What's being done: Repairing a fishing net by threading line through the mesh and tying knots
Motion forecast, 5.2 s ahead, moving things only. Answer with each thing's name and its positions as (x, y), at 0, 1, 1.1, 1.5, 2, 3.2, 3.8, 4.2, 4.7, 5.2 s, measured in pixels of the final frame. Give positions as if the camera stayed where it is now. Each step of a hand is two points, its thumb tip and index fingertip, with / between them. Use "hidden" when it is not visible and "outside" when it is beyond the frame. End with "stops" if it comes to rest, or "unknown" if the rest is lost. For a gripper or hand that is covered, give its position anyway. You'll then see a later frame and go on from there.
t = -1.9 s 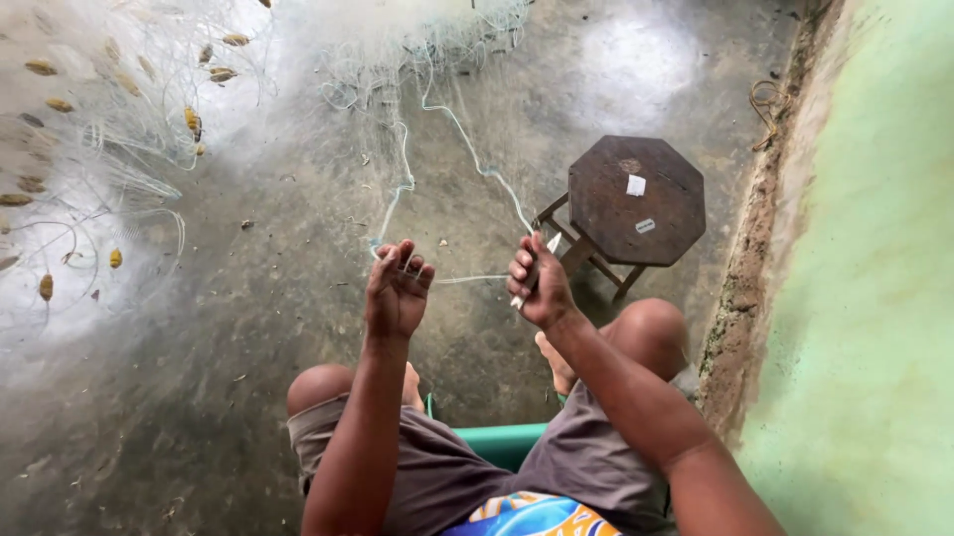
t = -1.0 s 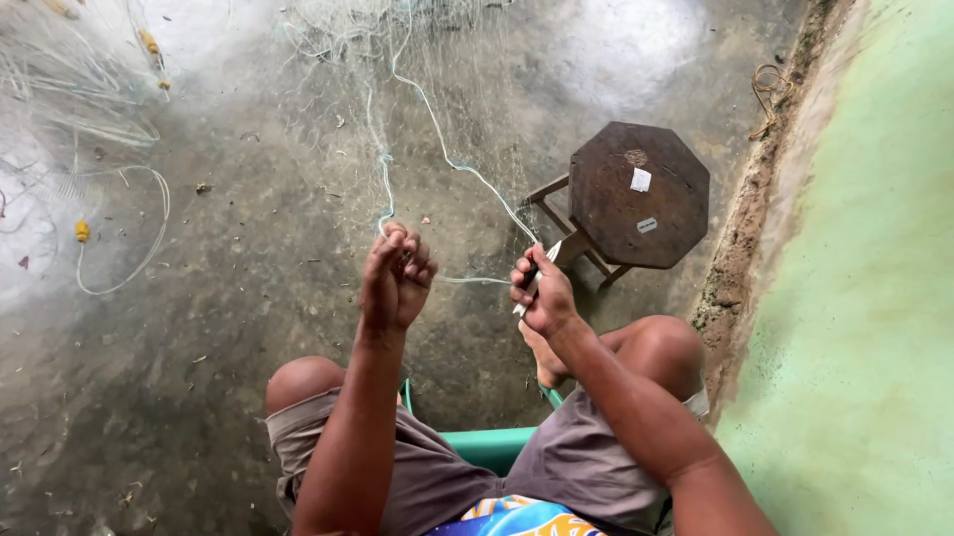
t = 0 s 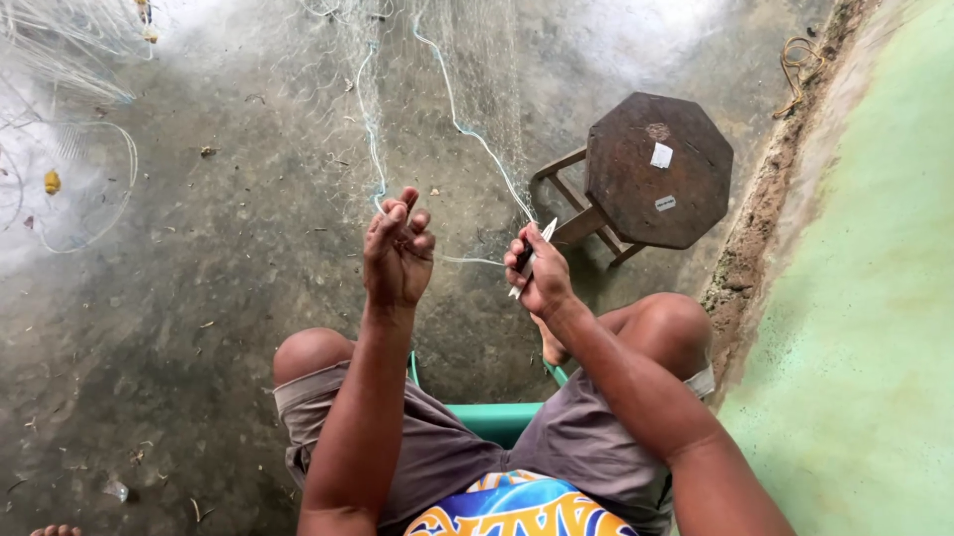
fishing net with pale blue rope: (432, 127) (386, 80) (362, 89) (339, 105) (388, 118) (376, 146) (383, 142) (384, 139) (399, 144) (385, 136)
white netting needle: (532, 258) (480, 242) (464, 256) (425, 255) (407, 248) (414, 240) (407, 244) (434, 214) (461, 193) (463, 227)
left hand: (400, 210)/(400, 207) (381, 223)/(377, 224) (375, 222)/(372, 221) (367, 233)/(369, 230) (374, 236)/(379, 234) (375, 240)/(381, 234) (398, 242)/(399, 235) (407, 243)/(409, 234) (421, 245)/(411, 234) (414, 243)/(402, 230)
right hand: (533, 223)/(521, 233) (480, 244)/(481, 239) (468, 254)/(464, 246) (422, 261)/(423, 245) (406, 253)/(412, 239) (413, 245)/(418, 230) (402, 253)/(411, 226) (436, 205)/(436, 202) (468, 185)/(462, 179) (464, 223)/(453, 234)

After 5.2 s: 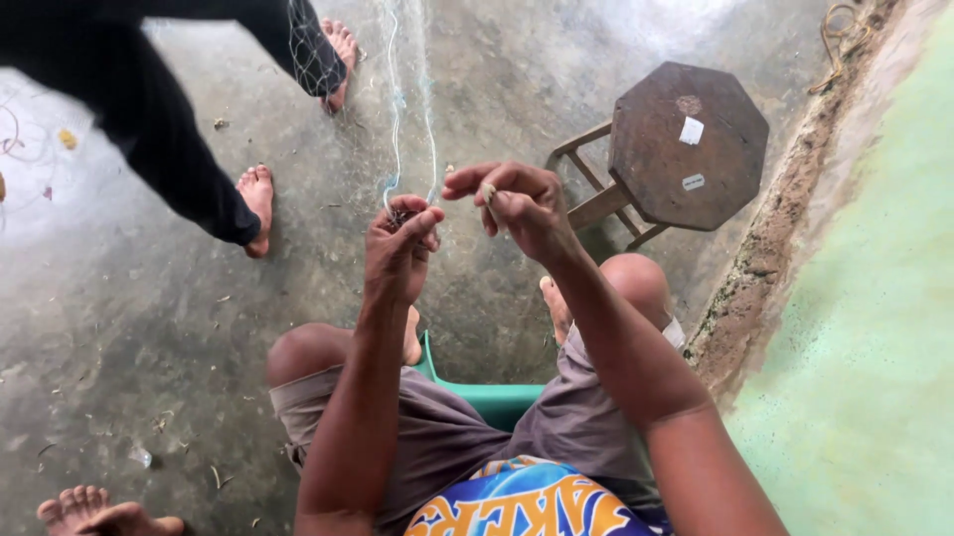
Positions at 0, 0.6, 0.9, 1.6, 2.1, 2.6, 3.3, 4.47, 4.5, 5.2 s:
fishing net with pale blue rope: (405, 101) (403, 102) (402, 108) (392, 109) (396, 117) (402, 119) (391, 119) (400, 109) stops
white netting needle: (489, 197) (487, 224) (477, 233) (510, 202) (484, 241) (467, 232) (461, 237) (466, 289) (464, 289) (438, 246)
left hand: (434, 215)/(421, 202) (436, 220)/(422, 207) (434, 220)/(420, 208) (416, 216)/(410, 211) (417, 228)/(411, 222) (429, 236)/(423, 228) (437, 234)/(431, 230) (415, 229)/(413, 223) stops
right hand: (490, 192)/(478, 204) (463, 222)/(442, 234) (451, 222)/(426, 237) (460, 215)/(458, 210) (431, 238)/(429, 233) (441, 225)/(437, 225) (444, 231)/(436, 231) (457, 248)/(440, 258) (453, 250)/(437, 261) (423, 253)/(427, 251)

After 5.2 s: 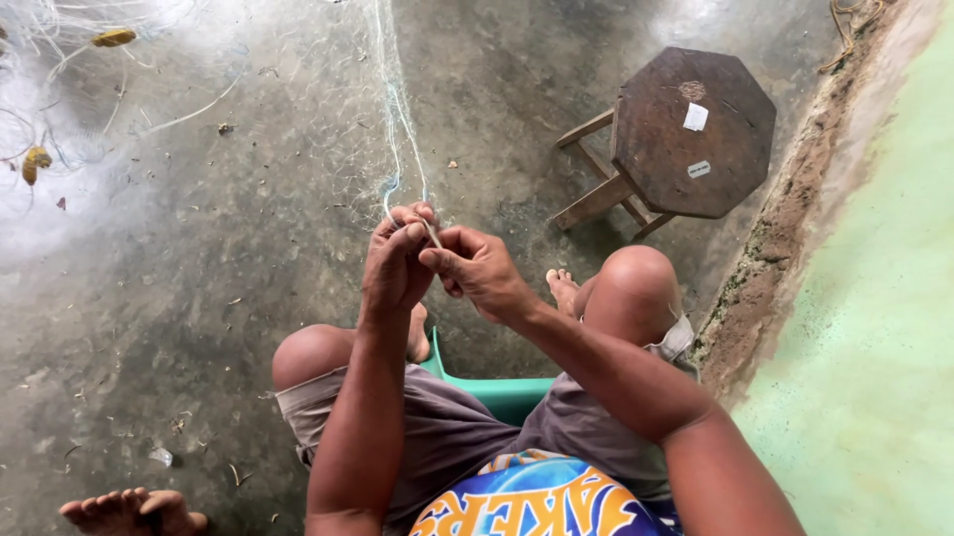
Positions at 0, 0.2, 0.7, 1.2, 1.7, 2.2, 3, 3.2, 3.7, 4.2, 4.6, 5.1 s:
fishing net with pale blue rope: (395, 107) (396, 108) (392, 106) (383, 105) (383, 110) (381, 121) (376, 113) (371, 110) (368, 114) (361, 113) (342, 119) (357, 95)
white netting needle: (438, 244) (438, 238) (441, 223) (466, 198) (523, 189) (536, 215) (536, 248) (528, 258) (544, 266) (518, 295) (490, 284) (454, 281)
left hand: (418, 226)/(413, 223) (418, 227)/(416, 224) (422, 229)/(418, 225) (420, 221)/(418, 220) (424, 219)/(418, 216) (432, 223)/(421, 221) (430, 236)/(409, 231) (432, 226)/(410, 231) (434, 235)/(412, 243) (421, 228)/(396, 232) (415, 236)/(388, 243) (411, 248)/(398, 248)
right hand: (423, 252)/(428, 250) (423, 250)/(431, 243) (421, 242)/(430, 223) (486, 187)/(468, 184) (553, 174)/(534, 169) (561, 195)/(541, 196) (554, 224)/(536, 226) (549, 236)/(532, 238) (566, 245)/(548, 243) (537, 281)/(518, 278) (496, 264)/(490, 271) (302, 332)/(289, 290)

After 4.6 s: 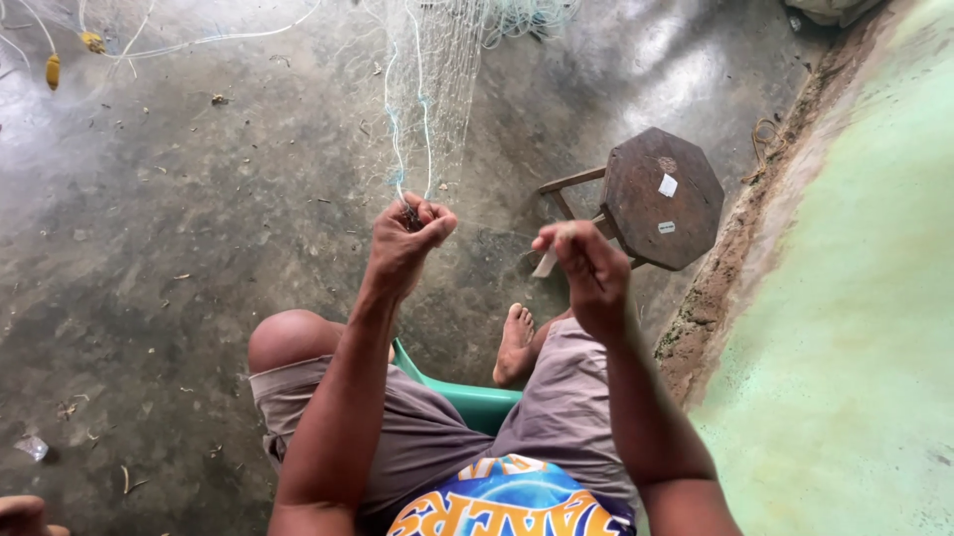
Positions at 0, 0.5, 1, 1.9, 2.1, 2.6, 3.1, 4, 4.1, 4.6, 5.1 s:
white netting needle: (549, 259) (515, 254) (483, 250) (465, 217) (458, 213) (475, 219) (490, 214) (461, 208) (459, 209) (456, 208) (515, 216)
left hand: (457, 220)/(430, 222) (443, 233)/(431, 231) (443, 215)/(414, 217) (453, 219)/(428, 219) (455, 223)/(430, 222) (456, 218)/(431, 220) (454, 214)/(427, 217) (453, 220)/(430, 219) (453, 222)/(430, 220) (455, 220)/(432, 219) (446, 204)/(424, 208)
right hand: (562, 240)/(547, 249) (348, 281)/(342, 240) (485, 248)/(496, 247) (462, 218)/(459, 206) (463, 217)/(462, 207) (473, 220)/(475, 211) (490, 210)/(484, 202) (456, 202)/(454, 199) (454, 201)/(453, 199) (433, 206)/(455, 176) (549, 210)/(533, 201)

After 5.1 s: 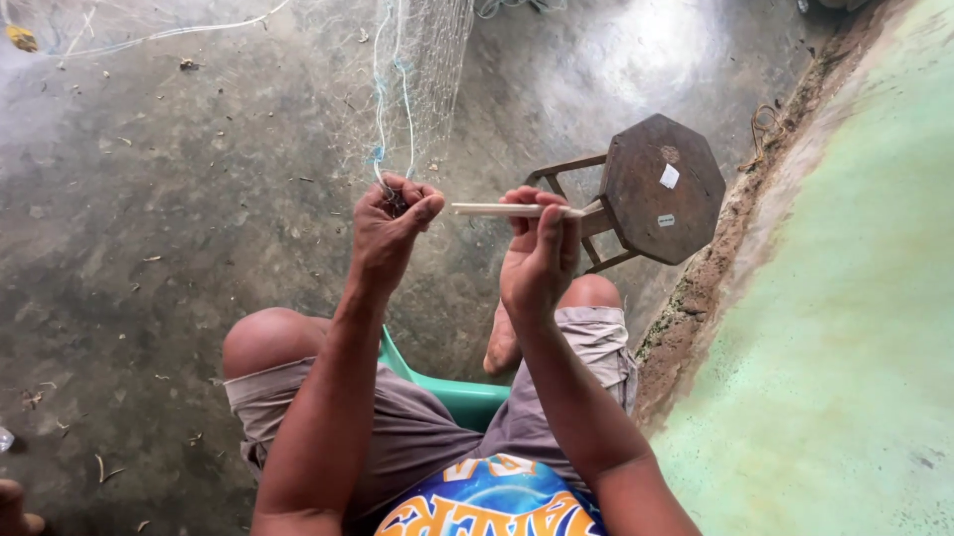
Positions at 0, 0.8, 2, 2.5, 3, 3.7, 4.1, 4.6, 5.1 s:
fishing net with pale blue rope: (410, 89) (418, 102) (430, 95) (440, 97) (472, 77) (483, 80) (475, 67) (457, 64) (446, 64)
white netting needle: (516, 210) (477, 314) (540, 278) (434, 318) (458, 256) (458, 256) hidden hidden hidden
small razor blade: (665, 220) (665, 220) (665, 220) (665, 220) (665, 220) (671, 226) (619, 218) (503, 202) (494, 194)
left hand: (443, 197)/(419, 200) (442, 220)/(420, 225) (453, 215)/(426, 209) (463, 221)/(435, 215) (446, 235)/(418, 220) (452, 223)/(427, 208) (476, 214)/(449, 206) (479, 204)/(454, 204) (483, 202)/(461, 205)
right hand: (557, 210)/(540, 200) (503, 311)/(486, 305) (588, 263)/(569, 259) (454, 324)/(444, 315) (542, 269)/(544, 255) (637, 260)/(666, 223) (654, 229)/(657, 230) (496, 208)/(500, 196) (487, 201)/(489, 193)

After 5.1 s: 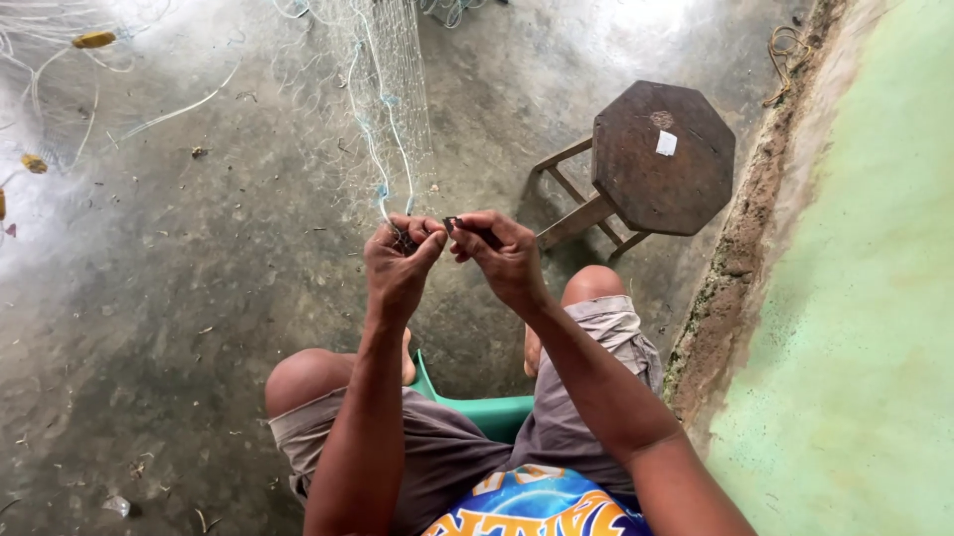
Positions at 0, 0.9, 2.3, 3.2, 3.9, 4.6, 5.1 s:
fishing net with pale blue rope: (380, 113) (382, 124) (390, 129) (373, 134) (373, 150) (385, 151) (326, 124)
white netting needle: hidden hidden hidden hidden (503, 315) (576, 289) (711, 252)
small razor blade: (450, 226) (451, 227) hidden (662, 195) stops
left hand: (451, 232)/(429, 240) (456, 236)/(432, 242) (449, 247)/(425, 250) (414, 251)/(382, 247) (430, 245)/(396, 256) (387, 241)/(355, 254) (375, 251)/(352, 253)
right hand: (453, 231)/(455, 222) (455, 226)/(449, 227) (502, 256)/(497, 258) (525, 238)/(532, 215) (496, 327)/(490, 306) (597, 277)/(591, 274) (764, 257)/(765, 227)

